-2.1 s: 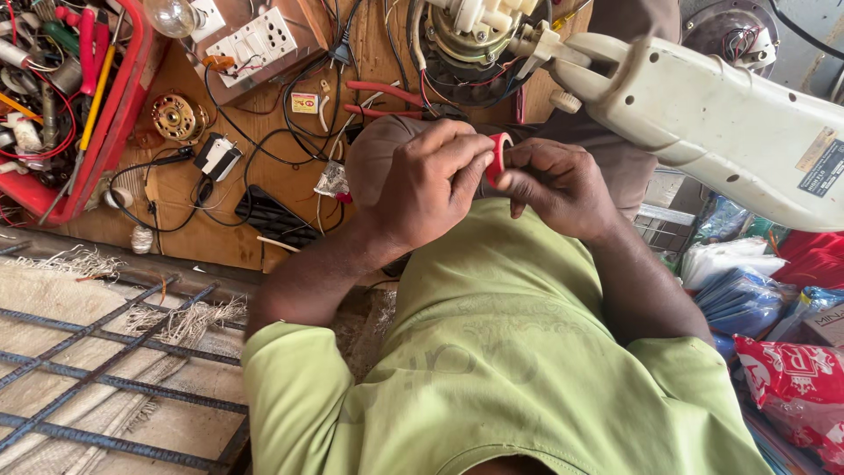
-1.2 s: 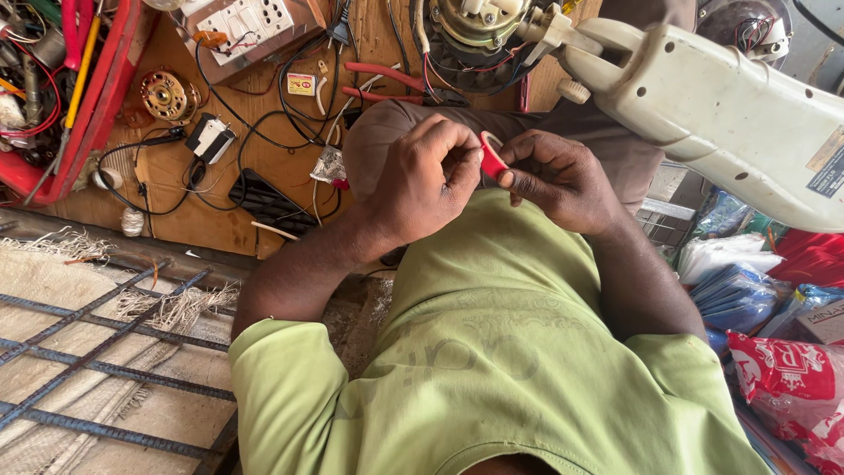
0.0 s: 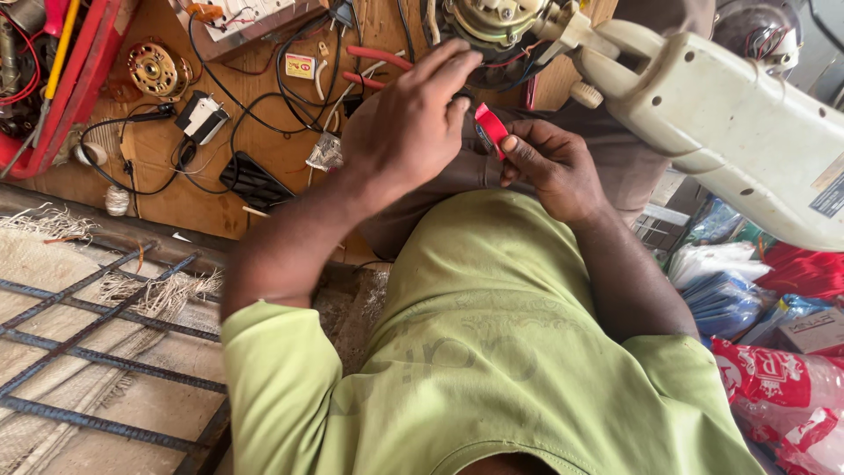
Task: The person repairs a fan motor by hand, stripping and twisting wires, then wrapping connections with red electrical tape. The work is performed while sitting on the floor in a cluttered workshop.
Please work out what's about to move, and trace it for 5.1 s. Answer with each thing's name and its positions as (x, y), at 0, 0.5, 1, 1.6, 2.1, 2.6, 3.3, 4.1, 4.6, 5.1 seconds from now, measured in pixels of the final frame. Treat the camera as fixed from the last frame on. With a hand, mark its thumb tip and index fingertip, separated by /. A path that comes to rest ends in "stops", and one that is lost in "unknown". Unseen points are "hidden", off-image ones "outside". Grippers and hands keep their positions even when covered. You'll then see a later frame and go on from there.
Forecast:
red electrical tape roll: (491, 131) (491, 115) (500, 134) (461, 138) (441, 151) (447, 154) (429, 138) (456, 114) (577, 162) (571, 164)
left hand: (458, 104)/(464, 71) (448, 63)/(466, 52) (489, 148)/(498, 139) (466, 155)/(466, 138) (446, 168)/(448, 144) (457, 167)/(456, 145) (428, 151)/(431, 148) (457, 134)/(461, 129) (555, 199)/(573, 175) (547, 195)/(564, 175)
right hand: (510, 141)/(499, 140) (508, 125)/(496, 125) (530, 127)/(517, 101) (484, 137)/(483, 131) (453, 159)/(454, 119) (455, 156)/(459, 146) (471, 126)/(466, 118) outside (600, 220)/(621, 188) (578, 199)/(598, 175)

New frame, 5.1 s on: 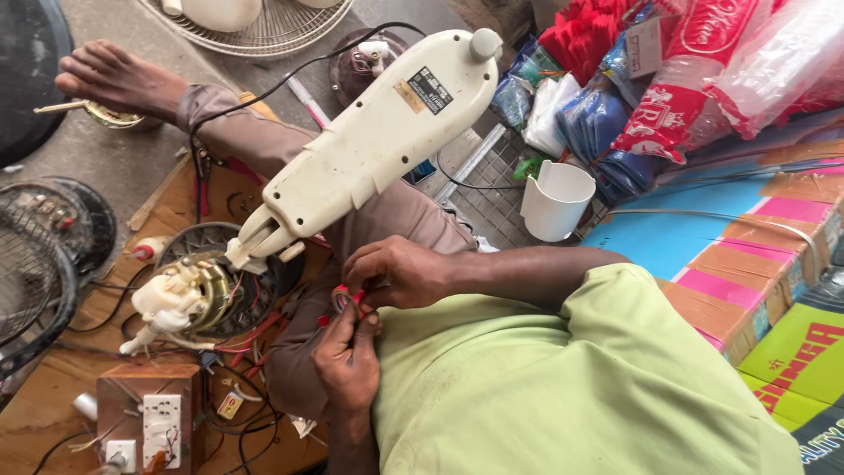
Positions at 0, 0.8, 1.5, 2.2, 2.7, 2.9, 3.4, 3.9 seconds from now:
red electrical tape roll: (347, 301) (353, 302) (355, 306) (353, 308) (359, 312) stops
right hand: (371, 306)/(354, 292) (372, 304)/(367, 294) (377, 310)/(375, 304) (373, 312)/(360, 301) (378, 315)/(375, 304) (380, 316)/(377, 307) (375, 315)/(370, 303) (381, 317)/(380, 307)

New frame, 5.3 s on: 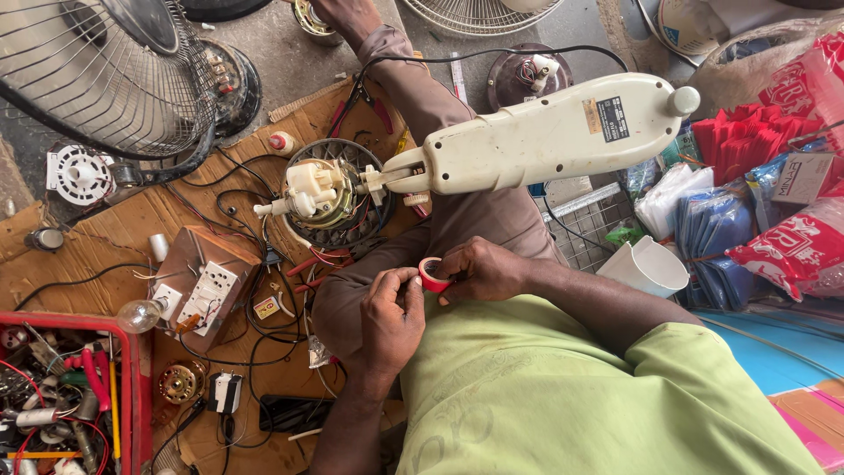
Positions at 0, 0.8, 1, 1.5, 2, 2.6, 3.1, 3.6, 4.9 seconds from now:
left hand: (418, 280)/(415, 273) (426, 293)/(414, 295) (430, 293)/(418, 297) (414, 292)/(408, 296) (416, 286)/(415, 281) (429, 291)/(417, 296) (424, 293)/(415, 299) (416, 283)/(418, 275) (416, 282)/(420, 276)
right hand: (445, 307)/(444, 288) (452, 310)/(445, 298) (451, 311)/(443, 298) (456, 309)/(451, 297) (447, 306)/(435, 287) (454, 308)/(447, 292) (452, 310)/(435, 295) (446, 303)/(427, 284) (448, 299)/(432, 279)

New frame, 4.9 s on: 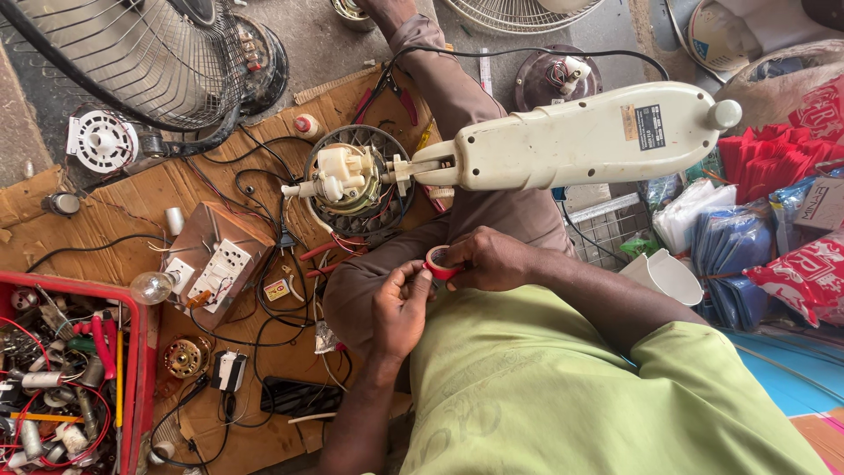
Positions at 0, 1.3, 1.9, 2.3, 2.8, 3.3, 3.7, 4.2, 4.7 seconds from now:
red electrical tape roll: (442, 263) (452, 275) (454, 279) (421, 256) (387, 251) (366, 248) (361, 243) stops
left hand: (424, 271)/(428, 265) (438, 283)/(438, 290) (439, 285)/(439, 291) (346, 261)/(341, 253) (335, 236)/(340, 237) (334, 245)/(336, 228) (339, 242)/(342, 226) (342, 237)/(345, 232) (341, 233)/(338, 234)
right hand: (455, 290)/(441, 269) (460, 292)/(447, 275) (469, 285)/(459, 278) (433, 259)/(431, 262) (395, 249)/(389, 250) (372, 249)/(367, 249) stops

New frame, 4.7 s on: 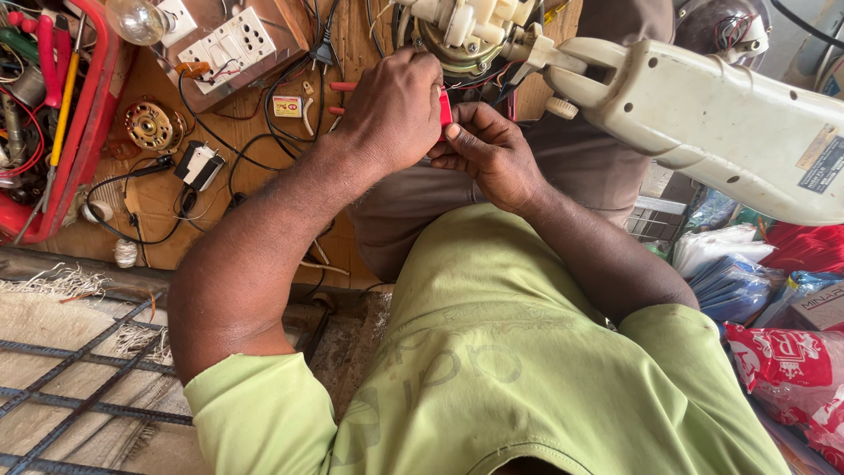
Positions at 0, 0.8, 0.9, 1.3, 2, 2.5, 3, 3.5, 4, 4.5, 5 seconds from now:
red electrical tape roll: (443, 110) (445, 106) (444, 107) (447, 109) (466, 105) (472, 95) (463, 101) (470, 108) (466, 139) (486, 127) (491, 142)
left hand: (435, 87)/(429, 87) (436, 90)/(436, 84) (436, 87)/(436, 82) (436, 79)/(430, 82) (431, 107)/(440, 90) (445, 114)/(442, 107) (443, 114)/(433, 111) (452, 126)/(430, 126) (433, 105)/(440, 102) (425, 103)/(448, 83) (483, 170)/(492, 148)
right hand: (455, 127)/(444, 121) (456, 117)/(447, 115) (455, 120)/(445, 115) (460, 121)/(450, 119) (524, 91)/(509, 62) (509, 66)/(488, 67) (487, 81)/(472, 81) (496, 74)/(472, 96) (477, 151)/(479, 141) (498, 148)/(497, 141) (535, 134)/(517, 117)

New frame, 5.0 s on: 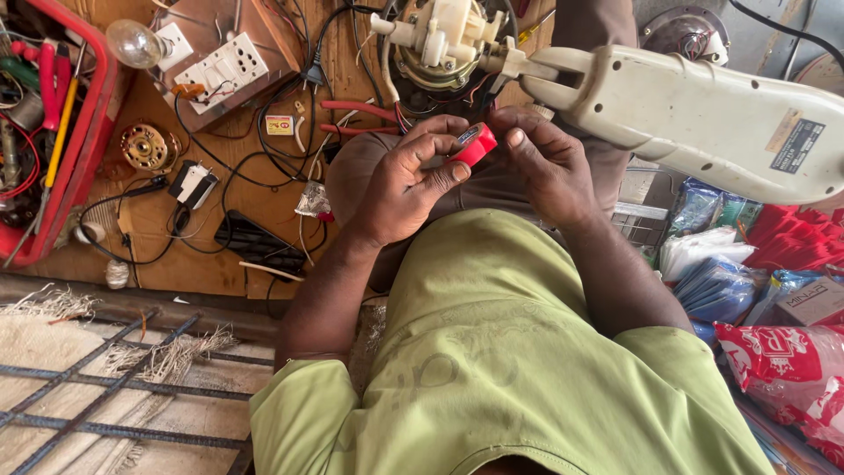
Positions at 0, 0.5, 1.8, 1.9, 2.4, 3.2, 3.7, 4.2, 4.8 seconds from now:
red electrical tape roll: (472, 145) (469, 144) (478, 135) (480, 135) (528, 97) (422, 123) hidden hidden (384, 218)
left hand: (466, 172)/(473, 151) (476, 177)/(468, 157) (494, 165)/(480, 153) (496, 166)/(480, 154) (513, 159)/(525, 125) (420, 163)/(431, 145) (424, 170)/(426, 162) (418, 191)/(415, 185) (414, 237)/(397, 225)
right hand: (514, 138)/(496, 123) (492, 157)/(497, 139) (585, 127)/(590, 117) (603, 135)/(609, 125) (650, 233)/(659, 205) (466, 155)/(467, 134) (421, 164)/(422, 153) (419, 160)/(428, 134) (466, 199)/(457, 163)

